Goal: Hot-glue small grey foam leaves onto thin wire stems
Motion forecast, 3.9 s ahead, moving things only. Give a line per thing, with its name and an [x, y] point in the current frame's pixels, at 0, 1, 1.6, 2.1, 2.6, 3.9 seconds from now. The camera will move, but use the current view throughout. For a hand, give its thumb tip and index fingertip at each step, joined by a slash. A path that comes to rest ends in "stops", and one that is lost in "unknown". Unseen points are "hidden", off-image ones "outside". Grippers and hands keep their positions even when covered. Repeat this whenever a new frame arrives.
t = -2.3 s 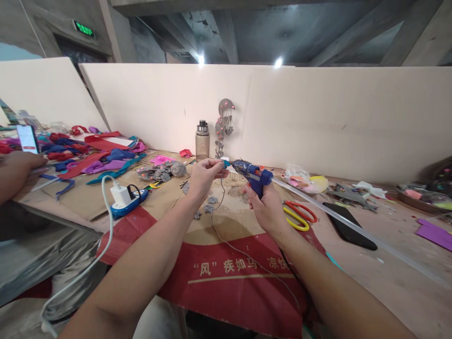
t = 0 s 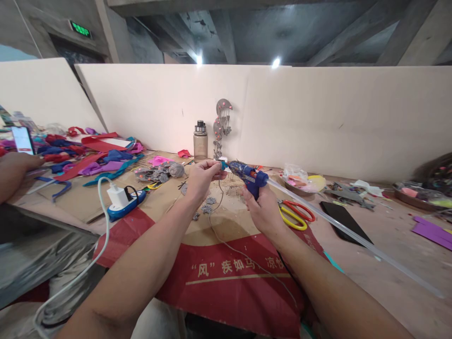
blue hot glue gun: [250, 176] [249, 176] [250, 177] [249, 176] [249, 177] [249, 199]
right hand: [244, 187]/[244, 184] [243, 188]/[243, 186] [244, 187]/[243, 186] [243, 187]/[243, 187] [243, 188]/[242, 188] [243, 197]/[254, 209]

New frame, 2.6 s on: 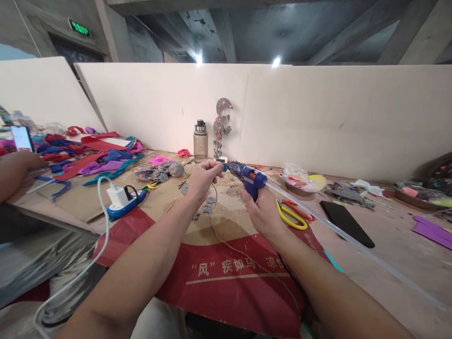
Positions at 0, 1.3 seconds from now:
blue hot glue gun: [249, 176] [249, 199]
right hand: [243, 188]/[242, 188] [244, 197]/[254, 209]

